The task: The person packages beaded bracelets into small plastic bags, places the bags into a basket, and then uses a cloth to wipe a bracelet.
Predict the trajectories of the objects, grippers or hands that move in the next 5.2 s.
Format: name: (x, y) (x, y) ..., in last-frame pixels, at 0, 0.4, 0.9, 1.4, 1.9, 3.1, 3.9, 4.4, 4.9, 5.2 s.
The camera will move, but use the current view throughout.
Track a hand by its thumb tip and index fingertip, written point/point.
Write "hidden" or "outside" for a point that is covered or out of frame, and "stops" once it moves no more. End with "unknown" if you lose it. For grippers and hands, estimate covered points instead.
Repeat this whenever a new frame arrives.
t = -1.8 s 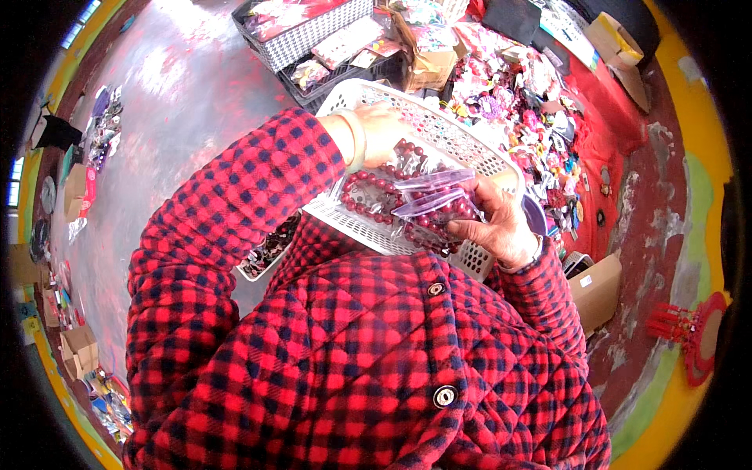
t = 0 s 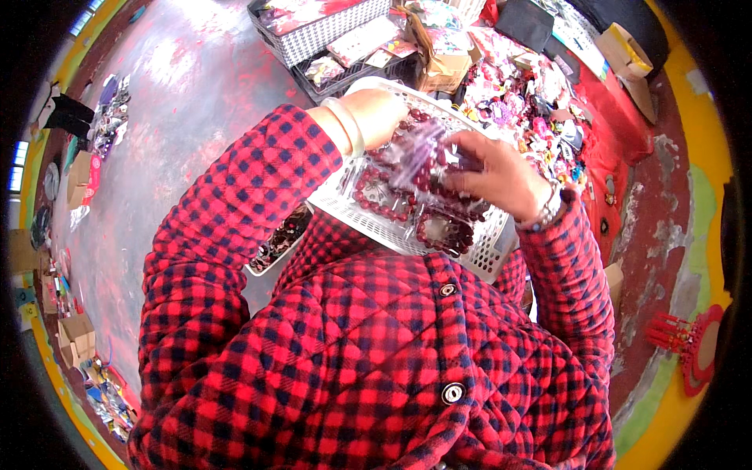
white perforated plastic basket: (417, 179) (417, 179) (417, 179) (417, 179) (417, 179) (417, 179) (418, 168) (451, 177) (450, 178) (444, 178)
bunch of bagged red bead bracelets: (437, 167) (447, 143) (447, 141) (467, 128) (445, 141) (386, 121) (427, 133) stops
bagged red bead bracelet: (414, 125) (403, 118) (400, 118) (418, 121) (404, 125) (384, 109) (434, 116) stops
bunch of bagged red bead bracelets: (383, 194) (383, 194) (383, 194) (383, 194) (383, 194) (383, 194) (383, 194) (383, 194) (406, 196) (406, 201)
left hand: (395, 125)/(389, 120) (381, 153)/(394, 141) (381, 151)/(396, 140) (398, 121)/(407, 107) (391, 118)/(400, 106) (351, 125)/(374, 102) (374, 118)/(393, 99) (403, 133)/(420, 117) (394, 130)/(407, 116) (388, 132)/(405, 114)
right hand: (454, 176)/(448, 147) (449, 153)/(446, 134) (450, 147)/(450, 131) (471, 128)/(468, 112) (450, 174)/(443, 136) (381, 151)/(386, 118) (518, 181)/(525, 142) (546, 177)/(543, 140) (419, 202)/(429, 179) (419, 203)/(425, 184)

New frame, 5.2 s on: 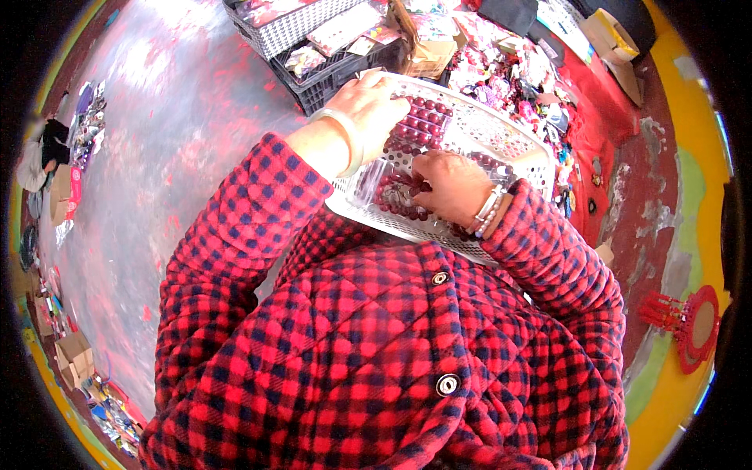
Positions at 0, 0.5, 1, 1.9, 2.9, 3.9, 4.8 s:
bunch of bagged red bead bracelets: (402, 195) (397, 196) (387, 200) (385, 144) (420, 157) (420, 153) (411, 142)
bunch of bagged dark red bead bracelets: (488, 166) (488, 166) (488, 166) (488, 166) (488, 166) (492, 179) (381, 162)
left hand: (384, 126)/(401, 106) (379, 129)/(396, 108) (375, 130)/(389, 110) (368, 123)/(377, 103) (395, 150)/(408, 142) (393, 150)/(410, 136) (375, 149)/(389, 137)
right hand: (420, 199)/(425, 179) (405, 192)/(405, 167) (417, 204)/(394, 177) (402, 168)/(402, 144) (512, 147)/(507, 133) (504, 194)/(504, 173) (382, 179)/(390, 167)

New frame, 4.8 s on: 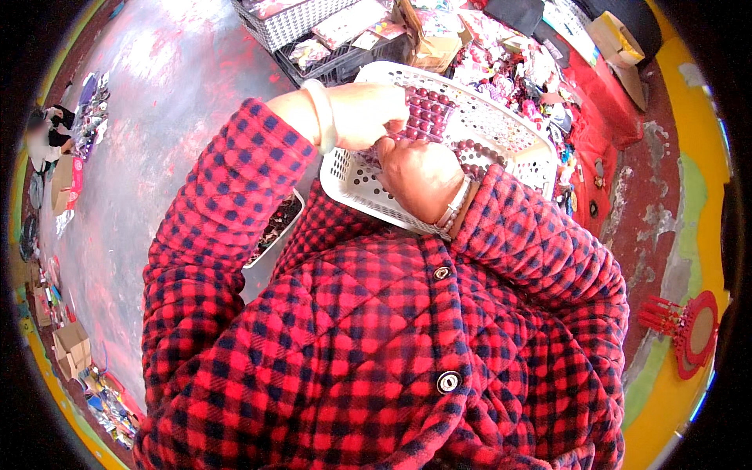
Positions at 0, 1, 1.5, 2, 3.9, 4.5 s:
bunch of bagged dark red bead bracelets: (385, 153) (411, 169) (421, 165) (420, 164) (410, 160) (410, 159)
bagged dark red bead bracelet: (476, 156) (476, 156) (479, 158) (483, 165) (404, 184) (409, 182)
left hand: (380, 138)/(395, 127) (389, 168)/(411, 150) (400, 165)/(419, 150) (399, 166)/(420, 147) (381, 168)/(396, 154) (385, 166)/(403, 152)
right hand: (387, 170)/(395, 157) (425, 190)/(442, 180) (494, 162)/(497, 154) (494, 166)/(502, 152) (489, 179)/(489, 163) (491, 222)/(484, 194)

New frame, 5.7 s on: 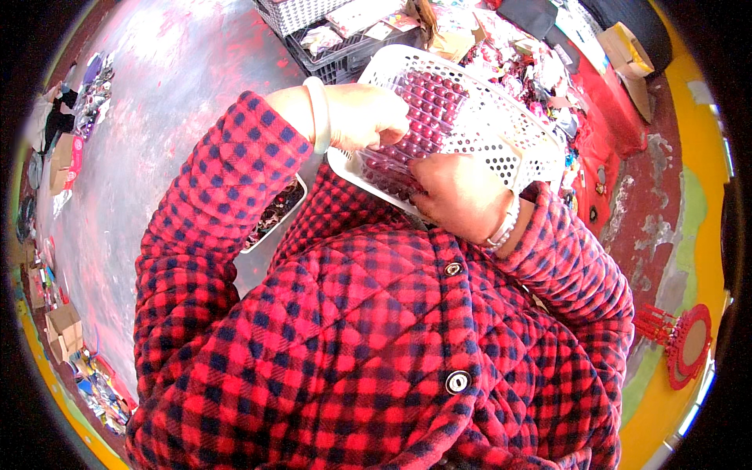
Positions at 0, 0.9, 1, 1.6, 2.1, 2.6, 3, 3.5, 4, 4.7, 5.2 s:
bunch of bagged dark red bead bracelets: (394, 180) (395, 182) (397, 183) (401, 183) (435, 168) (439, 173) (417, 171) stops
bagged dark brown bead bracelet: hidden hidden hidden hidden (487, 193) (487, 189) (507, 188) (535, 131) (524, 111) (534, 123) (537, 113)
left hand: (374, 145)/(385, 138) (368, 170)/(371, 158) (367, 172)/(367, 164) (372, 176)/(371, 170) (419, 194)/(432, 191) (429, 191)/(446, 184) (458, 124)/(471, 117) (478, 140)/(495, 126) (486, 152)/(494, 130) (503, 133)/(512, 123) (505, 131)/(510, 123)
right hand: (423, 195)/(426, 184) (428, 197)/(432, 191) (427, 198)/(431, 197) (441, 194)/(449, 190) (516, 186)/(515, 175) (502, 192)/(503, 172) (522, 194)/(525, 182) (554, 147)/(555, 142) (549, 129)/(549, 132) (558, 125)/(554, 122) (575, 120)/(582, 96)

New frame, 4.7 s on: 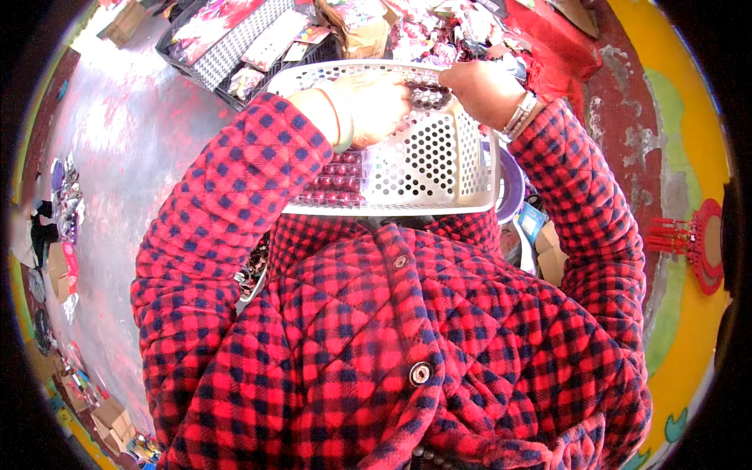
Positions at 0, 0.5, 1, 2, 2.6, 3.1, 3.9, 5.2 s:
bagged dark brown bead bracelet: (428, 95) (426, 84) (427, 73) (417, 74) (454, 107) (432, 85) (407, 71) (424, 70)
left hand: (394, 123)/(403, 108) (394, 120)/(400, 108) (308, 33)/(320, 22) (275, 122)/(283, 100) (270, 115)/(278, 92) (270, 120)/(277, 100) (266, 125)/(273, 109) (275, 125)/(280, 108)
right hand: (454, 85)/(450, 84) (467, 72)/(466, 42) (469, 65)/(466, 30) (435, 84)/(438, 73) (461, 90)/(458, 77) (439, 99)/(449, 93) (429, 77)/(434, 78) (443, 79)/(439, 51)

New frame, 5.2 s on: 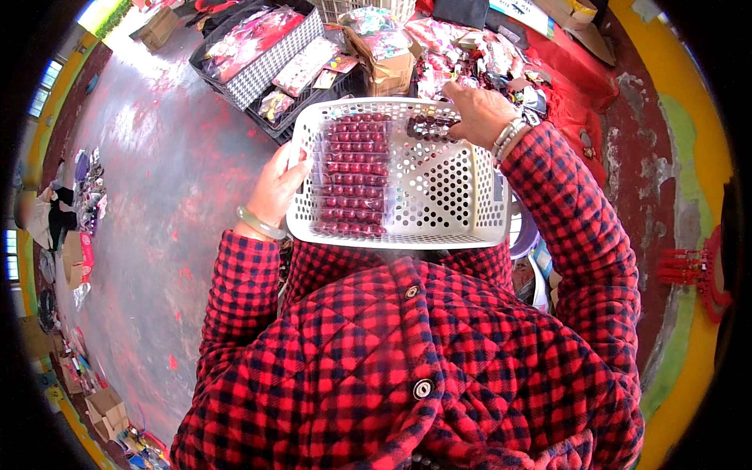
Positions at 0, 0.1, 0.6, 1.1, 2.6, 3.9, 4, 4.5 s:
white perforated plastic basket: (399, 173) (401, 172) (387, 179) (361, 184) (331, 186) (328, 189) (325, 190) (258, 131)
bagged dark brown bead bracelet: (432, 128) (434, 126) (360, 137) stops
left hand: (307, 163)/(312, 147) (308, 163)/(313, 147) (303, 174)/(311, 155) (282, 175)/(288, 157) (304, 184)/(276, 134) (216, 178)/(196, 153) (197, 196)/(186, 180) (203, 199)/(232, 187)
right hand: (454, 126)/(451, 100) (452, 131)/(451, 110) (459, 121)/(467, 88) (452, 169)/(447, 161) (426, 179)/(415, 150) (425, 195)/(413, 162) (425, 193)/(411, 160) (347, 122)/(342, 103)

